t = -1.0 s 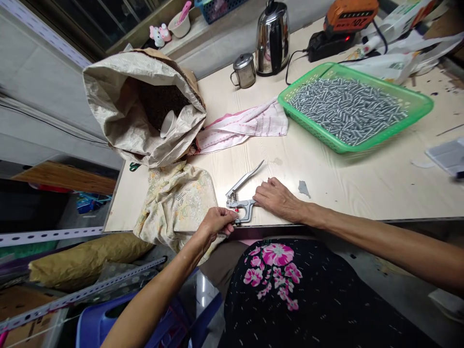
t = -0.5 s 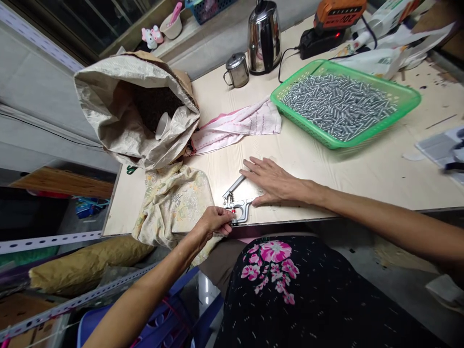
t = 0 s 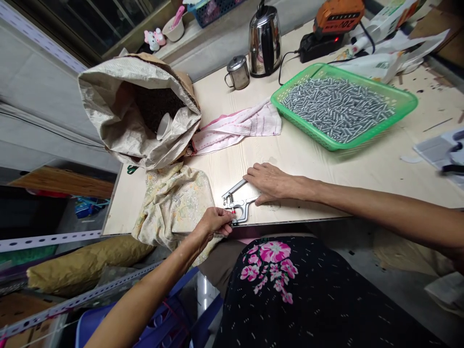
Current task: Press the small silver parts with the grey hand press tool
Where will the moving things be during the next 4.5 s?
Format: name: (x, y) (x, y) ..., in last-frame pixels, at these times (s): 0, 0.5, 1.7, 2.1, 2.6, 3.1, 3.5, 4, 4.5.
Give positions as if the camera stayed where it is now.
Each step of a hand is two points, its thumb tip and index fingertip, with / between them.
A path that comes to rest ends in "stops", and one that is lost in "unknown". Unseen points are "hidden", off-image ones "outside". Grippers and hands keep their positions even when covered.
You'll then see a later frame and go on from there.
grey hand press tool: (241, 200) (251, 192) (236, 202) (234, 194) (230, 211) (238, 205) (238, 202) stops
left hand: (237, 215)/(233, 222) (253, 204)/(252, 180) (280, 221)/(272, 200) (284, 238)/(276, 221) (182, 199)/(185, 195) (191, 195)/(194, 195) (224, 212)/(225, 213) (232, 214)/(231, 218) (232, 210)/(232, 214)
right hand: (255, 202)/(250, 185) (264, 205)/(257, 184) (255, 173)/(257, 174) (232, 220)/(235, 221) (238, 178)/(235, 178) (254, 202)/(252, 201) (247, 204)/(254, 205) (250, 203)/(255, 206) (254, 198)/(256, 203)

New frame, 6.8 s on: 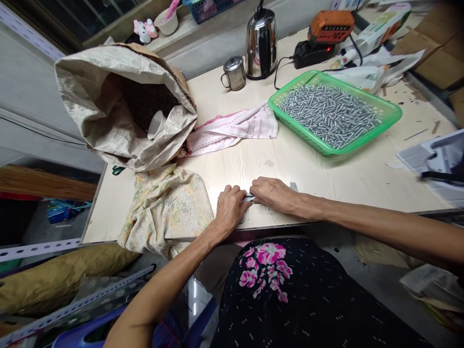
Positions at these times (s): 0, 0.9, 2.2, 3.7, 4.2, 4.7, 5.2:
grey hand press tool: (248, 199) (237, 203) (237, 204) stops
left hand: (250, 201)/(246, 200) (231, 214)/(227, 221) (174, 202)/(177, 202) (212, 220)/(216, 217) (227, 216)/(228, 218) (229, 218)/(226, 227) (230, 220)/(227, 229)
right hand: (253, 196)/(257, 199) (247, 201)/(250, 202) (249, 203)/(250, 204) (249, 214)/(252, 212) (248, 204)/(251, 205) (249, 203)/(250, 206) (252, 202)/(251, 207)

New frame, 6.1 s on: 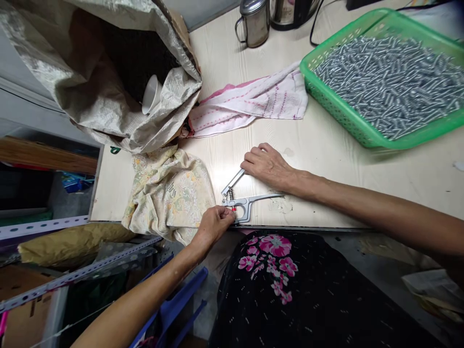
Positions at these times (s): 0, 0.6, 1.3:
grey hand press tool: (243, 199) (244, 199) (257, 190)
left hand: (236, 214)/(233, 221) (237, 214)/(233, 221) (259, 201)/(259, 173)
right hand: (247, 166)/(246, 169) (260, 201)/(244, 171) (270, 202)/(261, 170)

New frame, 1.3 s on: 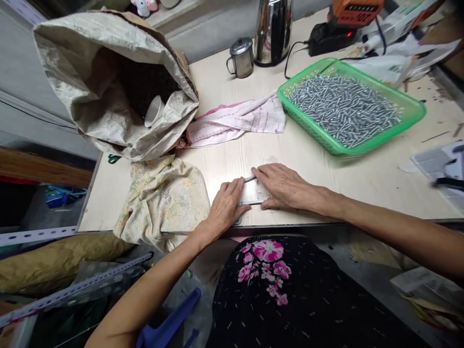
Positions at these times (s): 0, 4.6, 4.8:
grey hand press tool: (247, 193) hidden (236, 192)
left hand: (250, 204)/(249, 177) (220, 206)/(221, 202) (223, 203)/(223, 200)

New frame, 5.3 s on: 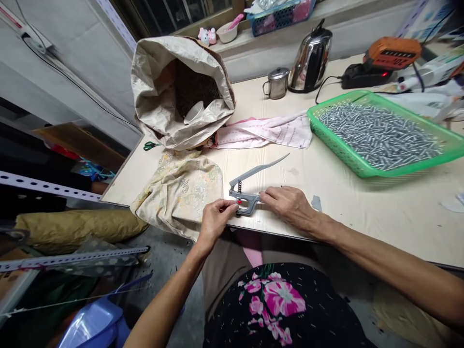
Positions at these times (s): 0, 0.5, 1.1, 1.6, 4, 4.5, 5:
left hand: (238, 205)/(238, 206) (239, 206)/(238, 208) (240, 215)/(236, 220) (243, 215)/(237, 224) unknown
right hand: (266, 197)/(263, 199) (266, 198)/(263, 200) (256, 204)/(261, 203) (257, 184)/(252, 180) unknown

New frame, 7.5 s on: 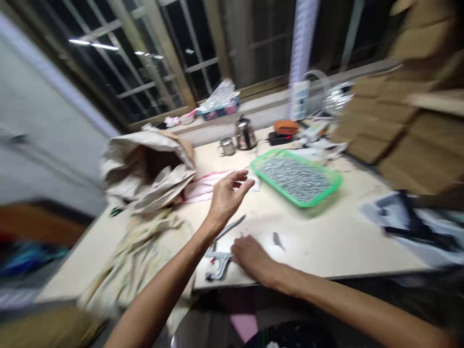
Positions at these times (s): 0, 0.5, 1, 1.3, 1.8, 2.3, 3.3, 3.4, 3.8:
left hand: (253, 181)/(250, 174) (153, 245)/(157, 244) (154, 241)/(158, 242) (192, 254)/(194, 256) (206, 266)/(208, 268) (208, 270)/(211, 273) (208, 273)/(208, 279) stops
right hand: (233, 258)/(235, 256) (234, 258)/(236, 261) (232, 258)/(236, 260) (230, 259)/(236, 260) (232, 258)/(235, 262) (232, 257)/(235, 262) (232, 257)/(235, 260) (232, 261)/(234, 254) (236, 269)/(225, 229)

